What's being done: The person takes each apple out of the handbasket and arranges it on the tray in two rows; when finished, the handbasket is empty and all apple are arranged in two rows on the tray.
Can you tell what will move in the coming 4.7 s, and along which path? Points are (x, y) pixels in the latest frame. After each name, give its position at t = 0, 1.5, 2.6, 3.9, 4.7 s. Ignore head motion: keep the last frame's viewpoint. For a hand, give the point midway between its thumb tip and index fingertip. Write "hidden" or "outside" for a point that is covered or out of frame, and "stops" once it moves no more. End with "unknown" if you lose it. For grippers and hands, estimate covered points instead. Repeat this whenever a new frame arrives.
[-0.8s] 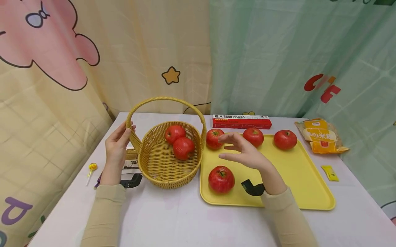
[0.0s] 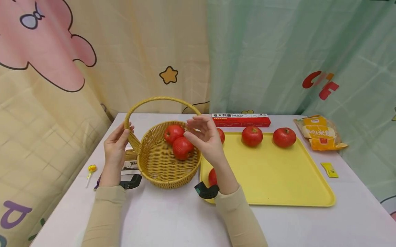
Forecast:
red apple: (183, 148) (181, 146) (179, 145) (174, 153) (166, 155)
right hand: (188, 126) (173, 138) (172, 142) (167, 151) (163, 155)

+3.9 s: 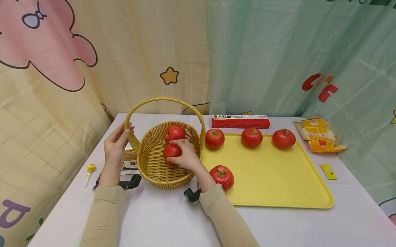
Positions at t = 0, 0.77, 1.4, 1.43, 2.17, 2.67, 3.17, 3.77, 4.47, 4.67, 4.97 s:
red apple: (173, 153) (166, 155) (165, 157) (165, 157) (164, 159) (164, 160) (164, 161) (166, 159) (233, 155) (249, 161) (257, 172)
right hand: (167, 151) (163, 155) (160, 156) (160, 157) (159, 156) (160, 158) (162, 158) (164, 156) (237, 149) (252, 156) (260, 166)

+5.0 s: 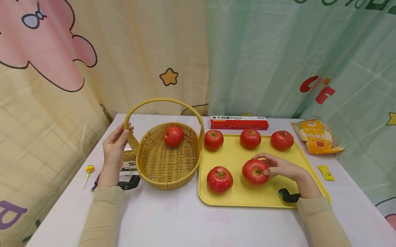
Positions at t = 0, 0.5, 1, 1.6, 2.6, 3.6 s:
right hand: (258, 166) (261, 171) (263, 172) (264, 159) (168, 129) (152, 121)

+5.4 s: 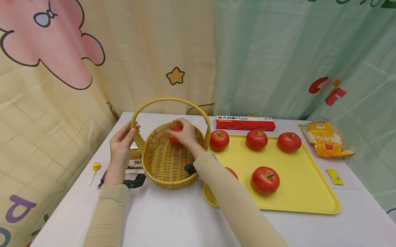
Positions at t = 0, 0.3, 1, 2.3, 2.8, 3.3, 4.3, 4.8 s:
red apple: (177, 136) (177, 135) (178, 138) (168, 145) (168, 146) (156, 147) (283, 143) (310, 172)
right hand: (168, 126) (168, 129) (169, 135) (163, 146) (162, 148) (151, 149) (276, 145) (307, 170)

